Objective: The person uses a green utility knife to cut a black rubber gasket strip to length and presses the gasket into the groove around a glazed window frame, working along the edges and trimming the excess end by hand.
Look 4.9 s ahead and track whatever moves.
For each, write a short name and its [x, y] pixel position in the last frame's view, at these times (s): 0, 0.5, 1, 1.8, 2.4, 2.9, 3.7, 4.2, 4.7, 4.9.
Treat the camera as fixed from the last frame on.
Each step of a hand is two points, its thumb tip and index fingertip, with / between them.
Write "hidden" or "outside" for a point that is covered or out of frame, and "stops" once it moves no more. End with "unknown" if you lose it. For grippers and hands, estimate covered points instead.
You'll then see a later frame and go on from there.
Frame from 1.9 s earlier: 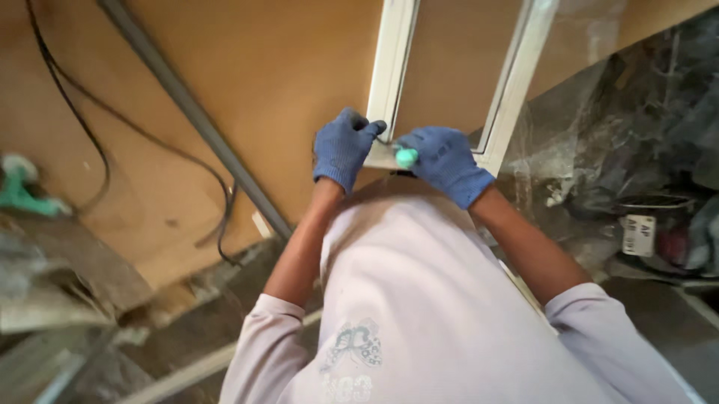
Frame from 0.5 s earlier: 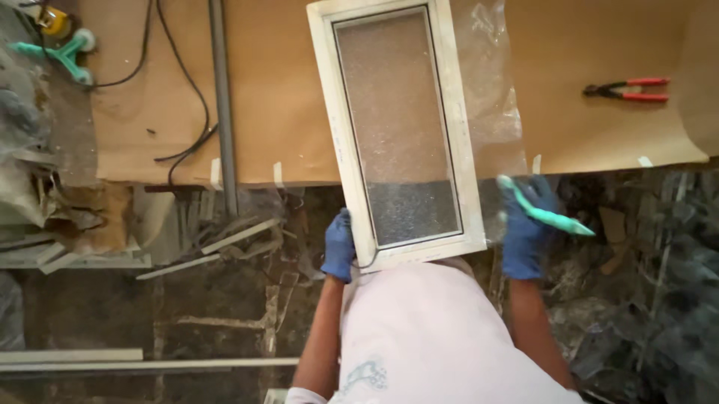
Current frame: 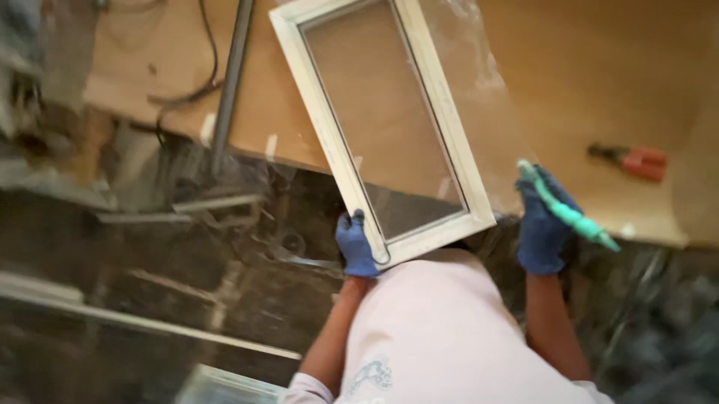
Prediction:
white window frame with mesh: [382, 118] [416, 108] [452, 137] [448, 129] stops
green spline roller tool: [565, 210] [537, 185] [515, 182] [480, 220] [550, 175] [568, 157] [559, 169] [519, 202] [507, 192] [505, 205]
black rubber gasket strip: [384, 258] [384, 258] [463, 212] [448, 214] [442, 213] [442, 213] [442, 213] [442, 213] [444, 214] [447, 209]
left hand: [358, 207]/[362, 208] [422, 181]/[416, 197] [459, 230]/[452, 230] [447, 225]/[451, 226] [402, 268]/[382, 265] [466, 217]/[419, 200] [270, 301]/[268, 307] [434, 282]/[432, 271] [466, 206]/[449, 205] [429, 225]/[430, 221]
right hand: [523, 182]/[531, 169] [509, 187]/[497, 178] [493, 189]/[481, 181] [483, 198]/[477, 194] [513, 185]/[509, 168] [523, 165]/[524, 147] [519, 177]/[516, 159] [494, 198]/[480, 189] [483, 194]/[471, 183] [483, 206]/[470, 194]

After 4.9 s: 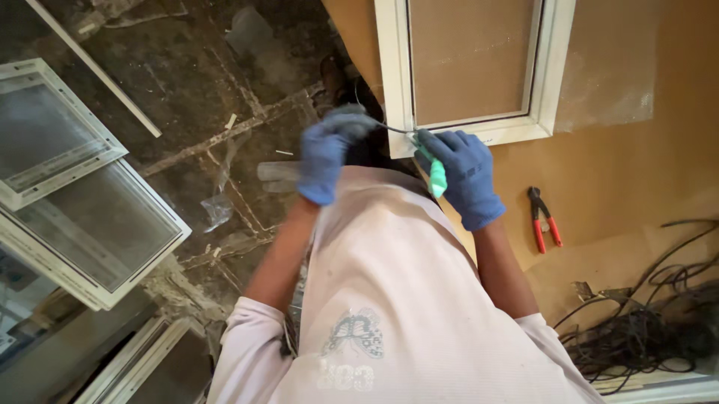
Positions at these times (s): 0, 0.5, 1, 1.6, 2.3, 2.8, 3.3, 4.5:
green spline roller tool: [435, 171] [431, 195] [430, 193] [432, 191] [472, 161] [434, 182] [452, 162] [439, 156]
black rubber gasket strip: [388, 127] [373, 120] [373, 120] [373, 120] [378, 124] [376, 117] [441, 89] [430, 103]
left hand: [358, 124]/[363, 121] [369, 52]/[372, 51] outside outside [339, 109]/[336, 111] [389, 122]/[387, 124] [433, 105]/[423, 97] [429, 113]/[422, 101]
right hand: [418, 154]/[419, 133] [415, 160]/[404, 140] [420, 157]/[408, 140] [420, 156]/[410, 138] [445, 140]/[451, 119] [430, 156]/[428, 138] [420, 155]/[431, 143] [417, 149]/[425, 147]

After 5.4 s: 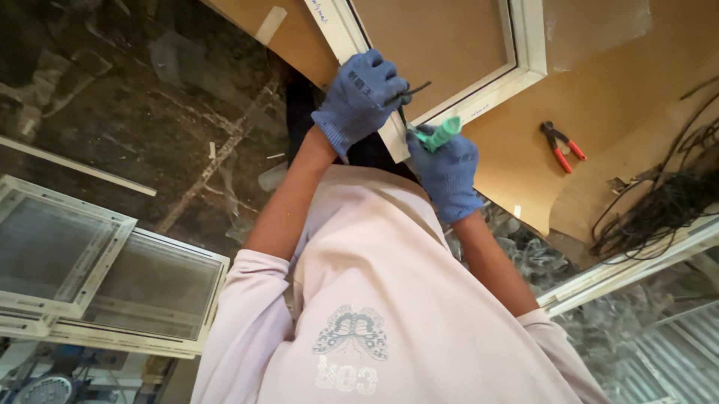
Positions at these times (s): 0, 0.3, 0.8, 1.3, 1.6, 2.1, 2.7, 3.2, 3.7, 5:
white window frame with mesh: [427, 39] [427, 39] [427, 39] [427, 39] [427, 39] [427, 39] [427, 39] [427, 39] [466, 15] outside
green spline roller tool: [440, 134] [432, 131] [428, 121] [429, 74] [427, 63] [427, 70] [563, 100] [564, 110] stops
black rubber gasket strip: [407, 94] [406, 92] [400, 88] [400, 75] [394, 71] [395, 76] [406, 104] [398, 98] [413, 97] hidden
left hand: [407, 101]/[397, 92] [405, 97]/[397, 89] [398, 86]/[394, 80] [402, 73]/[400, 67] [405, 72]/[403, 58] [407, 71]/[402, 56] [391, 79]/[394, 78] [381, 74]/[381, 68] [427, 79]/[423, 72] [517, 69]/[530, 2]
right hand: [410, 136]/[421, 131] [406, 131]/[415, 127] [400, 121]/[411, 123] [397, 89]/[411, 87] [391, 77]/[397, 65] [390, 82]/[401, 72] [547, 105]/[551, 91] [493, 178]/[505, 172] [462, 95]/[447, 106] unknown

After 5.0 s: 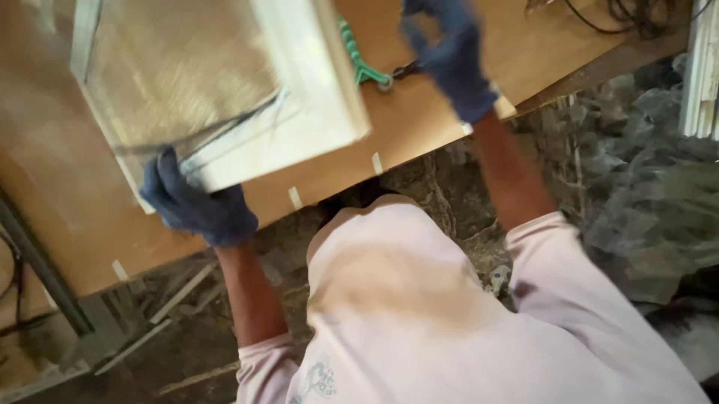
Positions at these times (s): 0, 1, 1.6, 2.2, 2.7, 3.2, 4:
white window frame with mesh: [202, 67] [217, 112] [234, 125] [255, 108] stops
red-handled cutting pliers: [413, 68] [414, 66] [451, 6] stops
small cream utility knife: hidden hidden [415, 66] [337, 123] [341, 149] [342, 155] [345, 156]
black rubber gasket strip: hidden [291, 127] [291, 127] [262, 140] [290, 149] stops
left hand: [210, 154]/[162, 150] [260, 180]/[240, 177] [246, 187]/[216, 194] [322, 154]/[300, 146] [343, 187]/[337, 177] [332, 178]/[326, 163] [326, 162]/[319, 159]

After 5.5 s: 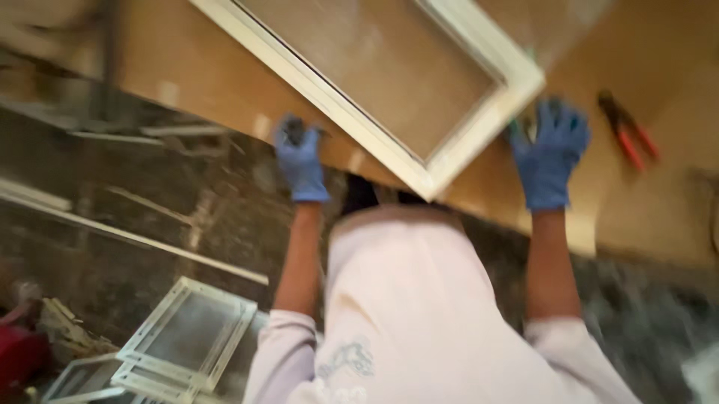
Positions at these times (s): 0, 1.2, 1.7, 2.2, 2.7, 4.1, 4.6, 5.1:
green spline roller tool: hidden [558, 133] [436, 148] [435, 149] [443, 154] [430, 143] [391, 111] [400, 114]
small cream utility knife: [530, 126] hidden [530, 143] stops
left hand: [317, 126]/[299, 117] [406, 149]/[397, 167] [408, 149]/[389, 160] [400, 133]/[379, 144] [400, 132]/[378, 146] [401, 124]/[380, 133] stops
right hand: [516, 135]/[540, 115] [526, 159]/[517, 140] [434, 159]/[437, 142] [431, 161]/[436, 152] [430, 160]/[438, 153] [427, 152]/[438, 148] [400, 133]/[411, 130] [401, 133]/[413, 128]

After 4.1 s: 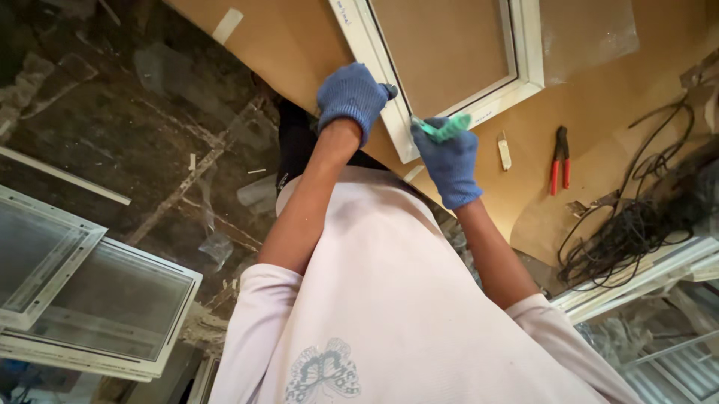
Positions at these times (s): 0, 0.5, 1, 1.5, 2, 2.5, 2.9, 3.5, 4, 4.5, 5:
green spline roller tool: [443, 129] [426, 82] [437, 91] [440, 86] [538, 155] [548, 145] stops
small cream utility knife: [503, 153] [503, 153] [503, 153] [503, 153] [503, 153] [493, 150] [497, 139] hidden hidden outside outside
black rubber gasket strip: [336, 107] [336, 107] [336, 107] [336, 107] [336, 107] [301, 129] [387, 160] hidden hidden hidden hidden
left hand: [396, 87]/[365, 86] [394, 89]/[361, 88] [394, 87]/[363, 86] [388, 87]/[363, 92] [306, 44]/[292, 36] [294, 133]/[289, 135] [371, 182]/[360, 177] [509, 101]/[537, 93] outside outside outside
right hand: [415, 129]/[425, 127] [402, 100]/[411, 101] [403, 101]/[414, 99] [401, 96]/[412, 97] [513, 143]/[506, 155] [480, 145]/[496, 141] [486, 131]/[489, 141] [497, 134]/[494, 144] [551, 124]/[545, 128] outside outside

